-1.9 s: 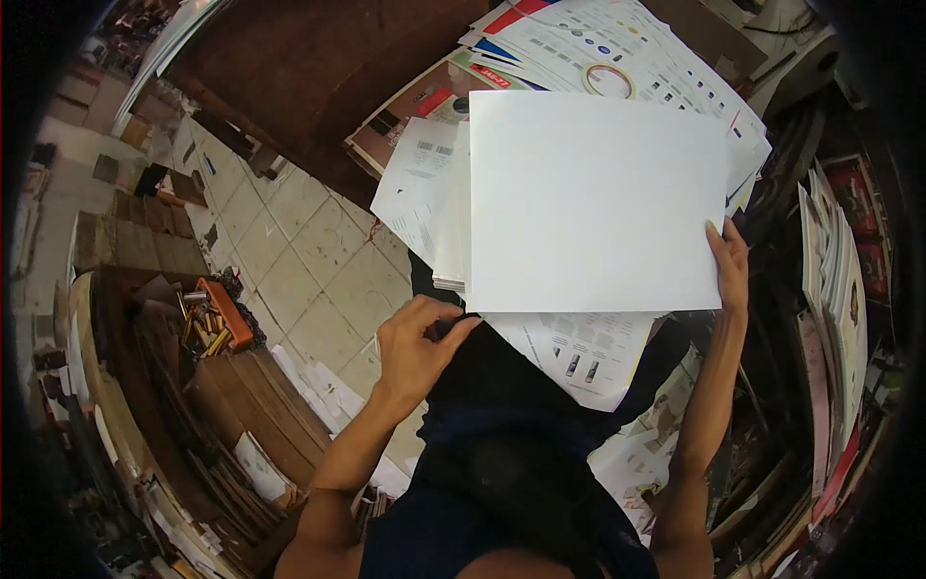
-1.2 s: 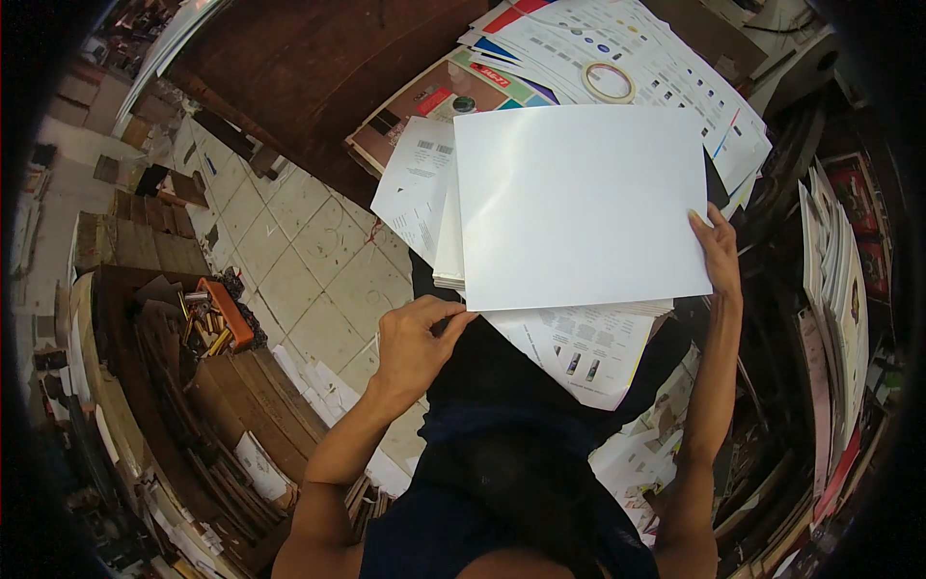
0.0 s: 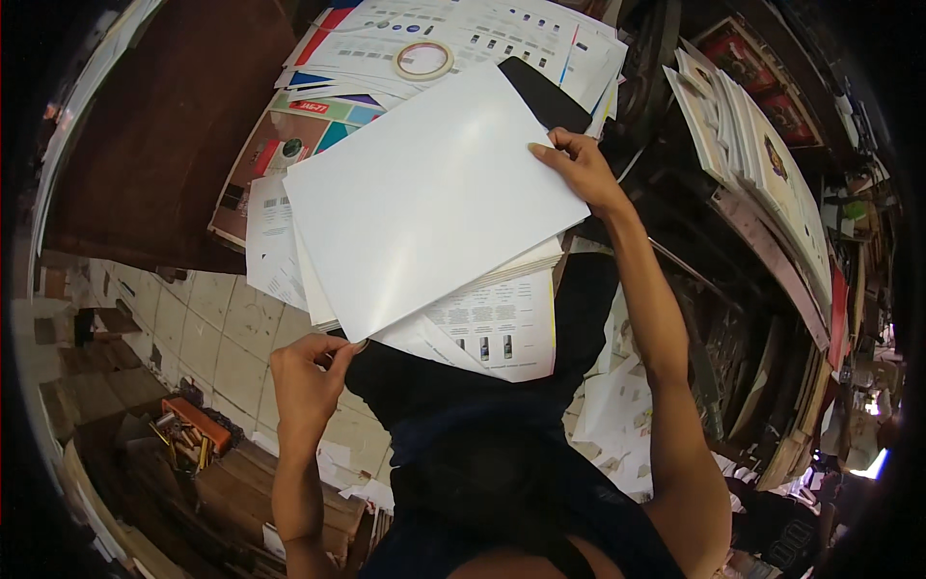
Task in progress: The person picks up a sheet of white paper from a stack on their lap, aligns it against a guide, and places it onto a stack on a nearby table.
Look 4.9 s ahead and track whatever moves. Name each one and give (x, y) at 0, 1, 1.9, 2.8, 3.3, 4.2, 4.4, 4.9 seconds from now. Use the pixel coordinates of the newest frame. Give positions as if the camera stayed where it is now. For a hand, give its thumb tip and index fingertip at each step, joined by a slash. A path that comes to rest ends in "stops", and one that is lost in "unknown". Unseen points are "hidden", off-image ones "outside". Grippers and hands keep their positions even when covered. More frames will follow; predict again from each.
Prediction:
glossy white sheet: (431, 200) (433, 206) (432, 209) (445, 177) hidden hidden hidden hidden
printed sheet with crest and logos: hidden hidden hidden hidden (853, 177) (804, 194) (810, 182) (839, 202)
left hand: (354, 342)/(343, 344) (351, 345)/(342, 344) (355, 327)/(373, 355) (404, 364)/(440, 363) (443, 340)/(448, 338) (250, 280)/(242, 255) unknown
right hand: (534, 145)/(541, 158) (530, 154)/(535, 144) (406, 368)/(382, 310) (547, 210)/(541, 162) (845, 237)/(833, 217) (795, 240)/(784, 233) (789, 218)/(776, 214) (797, 239)/(781, 228)

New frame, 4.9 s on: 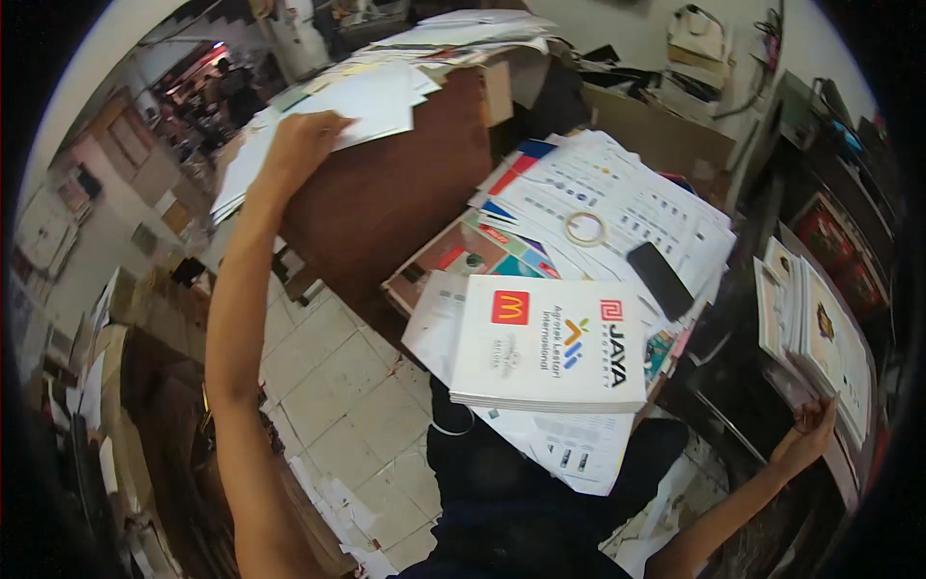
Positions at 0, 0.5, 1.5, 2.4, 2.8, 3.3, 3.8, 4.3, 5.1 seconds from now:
glossy white sheet: (333, 113) (332, 103) (510, 384) (514, 404) (508, 411) (594, 358) (660, 277) (612, 241) (638, 266)
left hand: (350, 126)/(343, 118) (307, 126)/(299, 120) (605, 336)/(598, 313) (587, 344)/(599, 319) (595, 358)/(605, 331) (376, 269)/(383, 265) (462, 285)/(436, 230) (497, 284)/(500, 254) (477, 413)/(459, 395)
right hand: (831, 398)/(819, 392) (770, 368)/(754, 365) (637, 359)/(643, 327) (602, 350)/(601, 336) (601, 361)/(614, 327) (720, 333)/(724, 312) (826, 334)/(835, 300) (786, 344)/(760, 318) (720, 327)/(721, 315)

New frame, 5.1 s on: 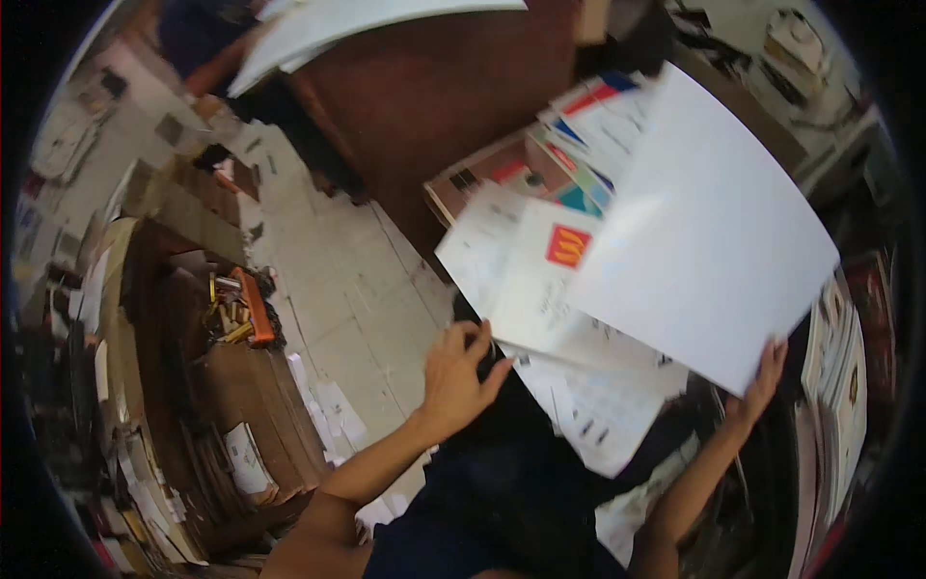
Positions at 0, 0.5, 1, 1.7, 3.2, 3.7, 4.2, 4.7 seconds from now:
glossy white sheet: (705, 239) (628, 293) (620, 291) (624, 297) (606, 307) (612, 306) (858, 282) hidden
printed sheet with crest and logos: (564, 297) hidden hidden hidden hidden hidden hidden (847, 440)
left hand: (508, 356)/(492, 330) (507, 368)/(498, 360) (506, 365)/(499, 360) (497, 363)/(490, 359) (497, 346)/(494, 377) (503, 349)/(492, 385) (573, 413)/(572, 416) (552, 396)/(552, 398)
right hand: (769, 339)/(771, 325) (722, 327)/(720, 312) (714, 320)/(711, 308) (702, 316)/(699, 310) (505, 409)/(531, 354) (642, 406)/(710, 367) (821, 386)/(838, 367) (846, 474)/(835, 466)

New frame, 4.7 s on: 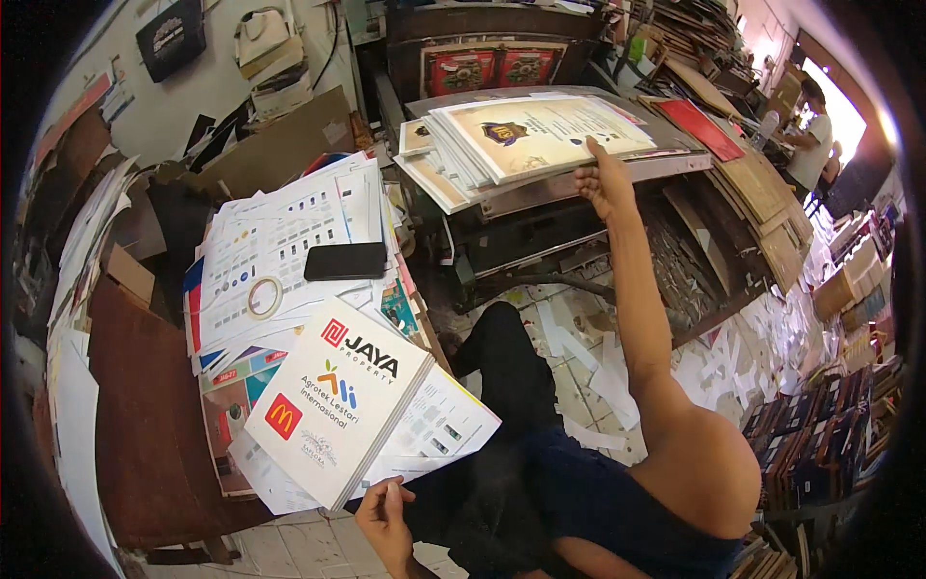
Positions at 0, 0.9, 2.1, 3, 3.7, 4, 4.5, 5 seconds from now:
printed sheet with crest and logos: (547, 133) (517, 127) (530, 132) stops
glossy white sheet: hidden hidden (206, 337) (383, 455) (388, 459) stops
left hand: (390, 481)/(398, 476) (370, 489)/(372, 483) (87, 416)/(54, 408) (352, 408)/(341, 388) (361, 414)/(353, 386) (359, 411)/(350, 384) (358, 404)/(347, 386) (358, 402)/(347, 389)
right hand: (587, 129)/(577, 143) (577, 135)/(567, 150) (353, 412)/(324, 376) (393, 408)/(380, 383) (381, 408)/(370, 388) stops

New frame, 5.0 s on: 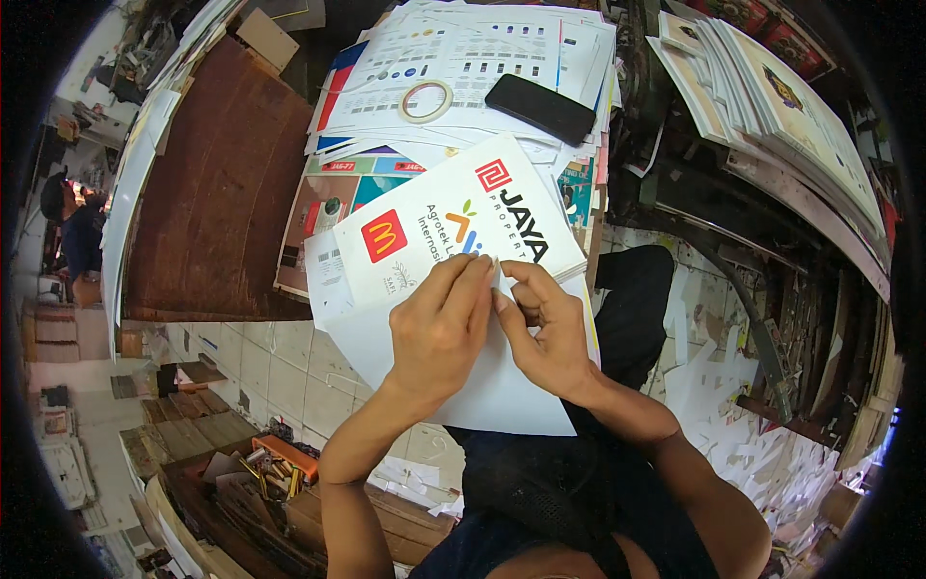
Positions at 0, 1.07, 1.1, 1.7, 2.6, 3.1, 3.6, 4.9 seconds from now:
glossy white sheet: (475, 365) (440, 292) (435, 290) (478, 180) (533, 116) (528, 139) (466, 245) (455, 245)
printed sheet with crest and logos: (457, 234) (457, 234) (457, 234) (461, 246) (464, 256) (456, 282) hidden hidden
left hand: (486, 277)/(484, 256) (312, 309)/(252, 268) (310, 300)/(260, 260) (328, 321)/(311, 309) (402, 348)/(378, 338) (358, 338)/(359, 335) (419, 380)/(406, 380) (409, 380)/(400, 383)
right hand: (500, 297)/(499, 269) (740, 244)/(744, 217) (757, 251)/(749, 224) (628, 173)/(617, 160) (686, 150)/(674, 129) (686, 164)/(673, 142) (593, 187)/(583, 179) (556, 188)/(553, 183)

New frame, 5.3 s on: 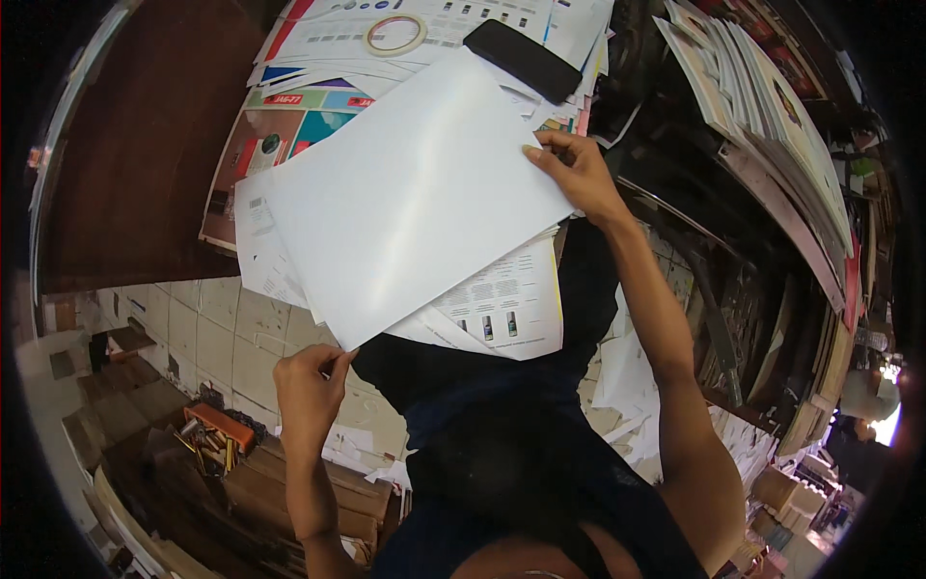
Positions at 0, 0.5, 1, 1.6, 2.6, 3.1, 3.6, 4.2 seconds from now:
glossy white sheet: (415, 200) (415, 200) (400, 200) (413, 203) (355, 173) hidden hidden hidden
printed sheet with crest and logos: hidden hidden hidden hidden hidden outside hidden (839, 181)
left hand: (348, 350)/(340, 355) (348, 348)/(339, 354) (349, 349)/(346, 361) (344, 327)/(372, 364) (375, 338)/(368, 297) (398, 255)/(396, 234) (807, 90)/(769, 105) (703, 160)/(671, 184)
right hand: (528, 149)/(525, 147) (526, 153)/(525, 148) (504, 214)/(504, 160) (451, 332)/(434, 266) (476, 237)/(466, 201) (568, 64)/(552, 20) unknown

